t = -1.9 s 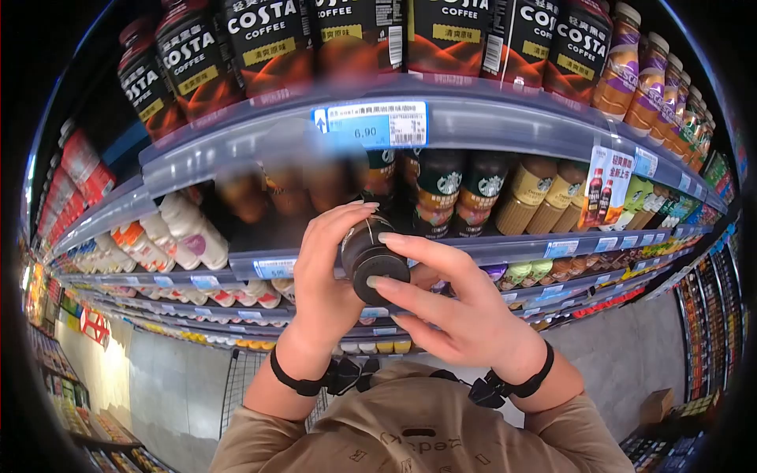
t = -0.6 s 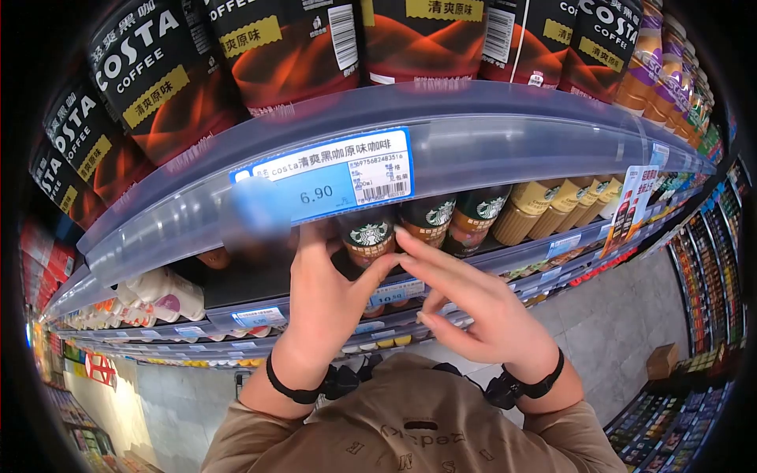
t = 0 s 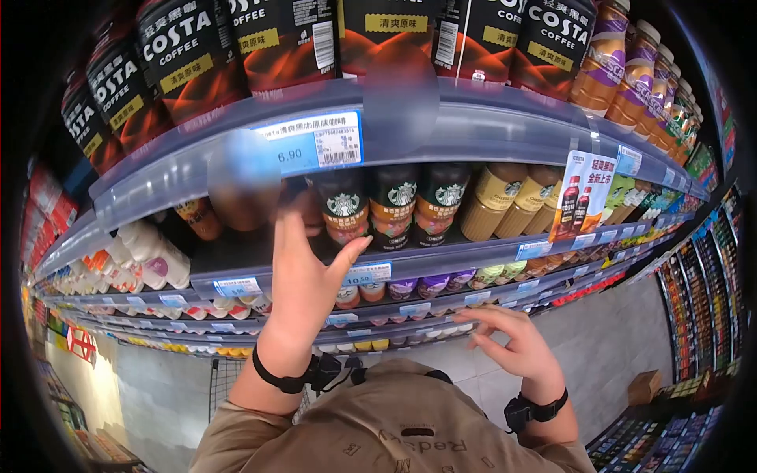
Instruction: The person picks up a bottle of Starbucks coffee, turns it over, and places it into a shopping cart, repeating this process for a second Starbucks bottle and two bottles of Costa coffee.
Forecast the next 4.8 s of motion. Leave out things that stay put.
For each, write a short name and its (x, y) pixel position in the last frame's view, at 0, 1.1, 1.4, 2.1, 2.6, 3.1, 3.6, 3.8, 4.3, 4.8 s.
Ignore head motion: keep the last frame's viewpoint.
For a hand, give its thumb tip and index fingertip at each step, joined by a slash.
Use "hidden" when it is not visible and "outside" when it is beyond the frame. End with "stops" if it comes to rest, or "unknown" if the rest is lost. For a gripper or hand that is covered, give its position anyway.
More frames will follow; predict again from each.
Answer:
black Starbucks coffee bottle: hidden (281, 456) (281, 456) (281, 456) (281, 456) (281, 455) (280, 454) (272, 456) outside outside
left hand: (356, 240)/(315, 195) outside/(174, 470) outside outside outside (272, 457)/(267, 460) (268, 455)/(263, 456) (256, 457)/(252, 458) outside outside
right hand: (476, 342)/(460, 315) (343, 412)/(324, 405) outside/(263, 471) outside (248, 458)/(249, 457) (270, 455)/(270, 453) (275, 455)/(267, 452) (268, 454)/(258, 451) outside outside

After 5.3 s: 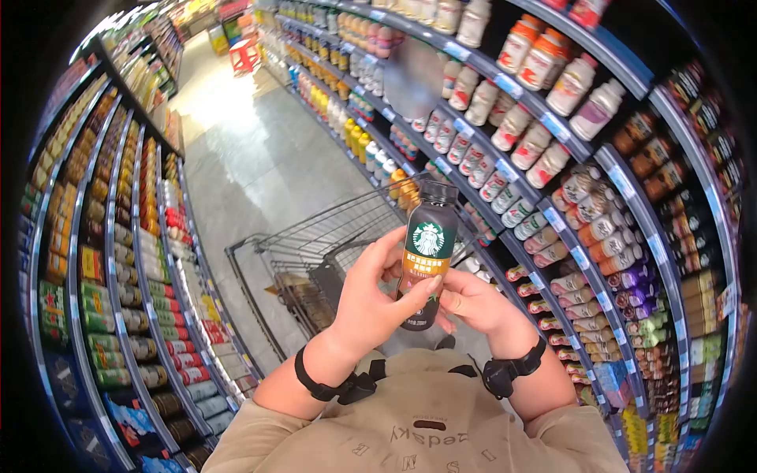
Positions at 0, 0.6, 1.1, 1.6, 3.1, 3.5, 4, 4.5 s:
black Starbucks coffee bottle: (426, 257) (619, 248) (659, 274) (681, 208) (669, 207) (669, 207) (670, 207) (683, 205)
left hand: (424, 280)/(406, 231) (632, 277)/(633, 239) (646, 295)/(666, 261) (666, 215)/(684, 192) (669, 216)/(673, 190) (669, 216)/(672, 190) (669, 217)/(672, 189) (694, 242)/(706, 237)
right hand: (440, 292)/(407, 284) (619, 291)/(620, 262) (670, 279)/(680, 253) (689, 222)/(700, 204) (686, 289)/(697, 283) (685, 272)/(687, 274) (681, 271)/(689, 273) (686, 286)/(698, 276)

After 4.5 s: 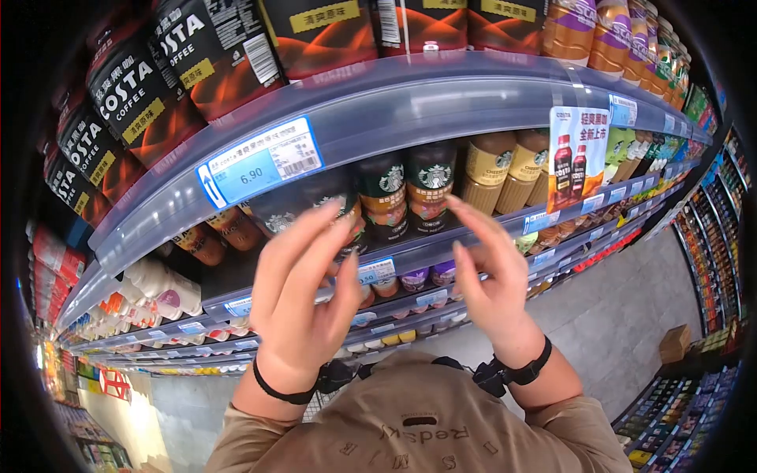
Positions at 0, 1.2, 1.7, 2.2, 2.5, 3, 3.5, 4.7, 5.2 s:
left hand: (350, 257)/(344, 222) (369, 157)/(368, 157) (378, 153)/(371, 137) (381, 193)/(357, 162) (328, 324)/(326, 308) (268, 461)/(261, 459) outside (322, 469)/(317, 471) (325, 462)/(319, 464)
right hand: (458, 253)/(457, 209) (441, 271)/(421, 242) (445, 276)/(421, 253) (458, 281)/(438, 256) (461, 292)/(444, 275) (376, 369)/(372, 368) (285, 458)/(295, 460) (321, 459)/(320, 456) (329, 460)/(321, 458)

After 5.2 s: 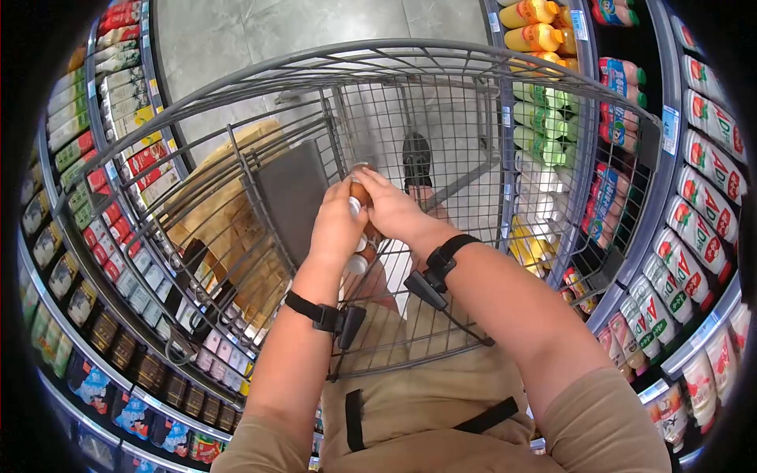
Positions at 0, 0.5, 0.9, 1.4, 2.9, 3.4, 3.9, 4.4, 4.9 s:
brown coffee bottle with white cap: (358, 195) (352, 211) (306, 399) outside outside hidden hidden hidden hidden
left hand: (363, 208)/(348, 179) (354, 224)/(342, 189) (276, 441)/(240, 406) unknown
right hand: (367, 208)/(361, 172) (366, 227)/(362, 174) (365, 397)/(344, 347) outside outside unknown

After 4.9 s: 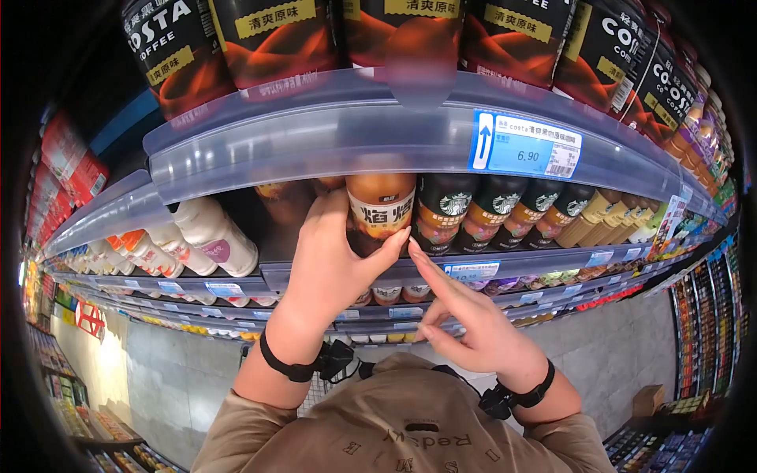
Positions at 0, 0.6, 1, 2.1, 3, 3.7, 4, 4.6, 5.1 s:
brown coffee bottle with white cap: hidden hidden hidden (321, 452) (321, 452) (318, 447) (312, 448) outside outside
left hand: (400, 236)/(367, 196) (360, 270)/(318, 225) (273, 413)/(249, 399) outside (307, 466)/(300, 465) (322, 450)/(315, 451) (310, 453)/(304, 451) outside outside
right hand: (430, 330)/(415, 257) (504, 348)/(489, 300) (473, 365)/(453, 351) outside (314, 452)/(315, 448) (325, 449)/(325, 444) (318, 446)/(321, 441) outside outside

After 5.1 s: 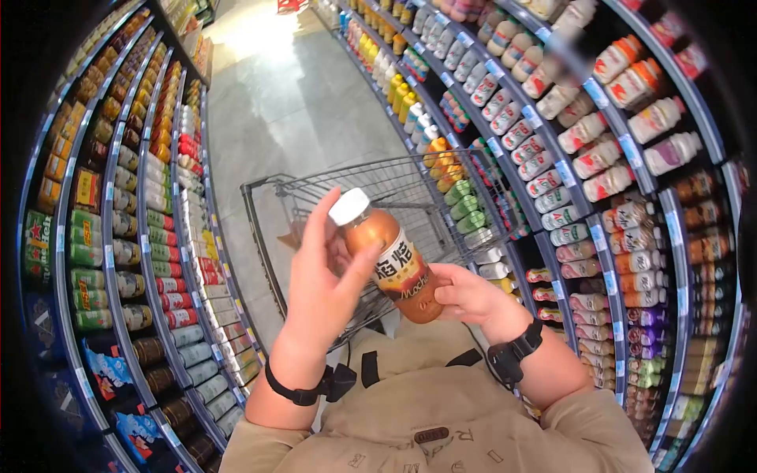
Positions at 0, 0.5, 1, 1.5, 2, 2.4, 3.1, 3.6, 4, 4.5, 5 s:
brown coffee bottle with white cap: (389, 258) (548, 259) (657, 306) (676, 294) (712, 233) (712, 225) stops
left hand: (371, 242)/(339, 196) (544, 298)/(536, 252) (636, 325)/(652, 287) (660, 314)/(671, 275) (692, 243)/(708, 215) (692, 231)/(706, 207) (694, 235)/(705, 207) (696, 236)/(702, 207) (695, 235)/(703, 210) (656, 195)/(657, 191) (565, 213)/(549, 235)
right hand: (431, 294)/(395, 277) (546, 321)/(520, 288) (664, 312)/(657, 289) (678, 302)/(674, 284) (702, 273)/(718, 247) (701, 262)/(719, 239) (696, 259)/(710, 239) (694, 290)/(707, 264) (686, 316)/(694, 296) (663, 321)/(662, 318) (642, 302)/(635, 311)

